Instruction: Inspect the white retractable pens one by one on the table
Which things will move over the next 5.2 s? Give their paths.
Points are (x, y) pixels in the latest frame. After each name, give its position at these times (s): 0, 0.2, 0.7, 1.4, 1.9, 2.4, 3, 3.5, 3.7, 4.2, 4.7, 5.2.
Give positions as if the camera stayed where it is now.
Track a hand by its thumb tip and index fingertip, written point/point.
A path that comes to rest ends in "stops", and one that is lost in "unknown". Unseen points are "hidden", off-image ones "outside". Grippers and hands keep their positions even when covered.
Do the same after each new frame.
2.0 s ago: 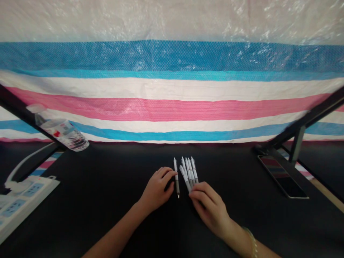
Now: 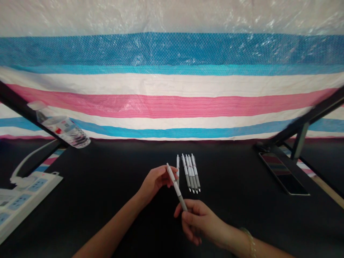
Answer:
white retractable pen with gray grip: (177, 189) (176, 189) (179, 193) (176, 196) (175, 194) (177, 194) (175, 196) (176, 197) (172, 191) (171, 189) (177, 200) (176, 199)
left hand: (169, 168)/(177, 172) (172, 175)/(176, 174) (177, 178)/(177, 180) (176, 174)/(176, 175) (174, 173)/(175, 174) (174, 172)/(175, 174) (175, 173)/(176, 175) (175, 172)/(175, 174) (167, 165)/(168, 166) (164, 162)/(165, 164) (175, 180)/(172, 181) (174, 183)/(173, 181)
right hand: (180, 214)/(175, 217) (184, 207)/(173, 215) (182, 211)/(185, 225) (181, 220)/(176, 215) (182, 211)/(178, 215) (181, 219)/(179, 220) (181, 220)/(175, 215) (180, 236)/(182, 224) (179, 240)/(181, 226) (180, 241)/(182, 226) (179, 233)/(183, 222) (181, 221)/(182, 225)

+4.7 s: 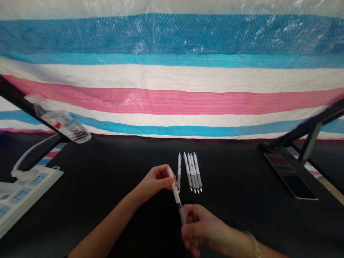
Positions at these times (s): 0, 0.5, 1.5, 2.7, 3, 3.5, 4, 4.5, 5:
white retractable pen with gray grip: (178, 201) (177, 200) (175, 192) (175, 192) (176, 192) (175, 185) (177, 183) (176, 189) (175, 187)
left hand: (177, 181)/(174, 180) (176, 183)/(174, 181) (172, 176)/(171, 174) (173, 175)/(172, 174) (173, 176)/(173, 175) (178, 175)/(180, 169) (178, 173)/(173, 155) (181, 177)/(175, 161) (180, 175)/(174, 160)
right hand: (180, 235)/(184, 223) (182, 223)/(182, 226) (183, 211)/(176, 216) (182, 211)/(177, 219) (183, 211)/(183, 229) (185, 202)/(183, 221) (186, 198)/(173, 211) (188, 196)/(170, 208) (187, 196)/(171, 208)

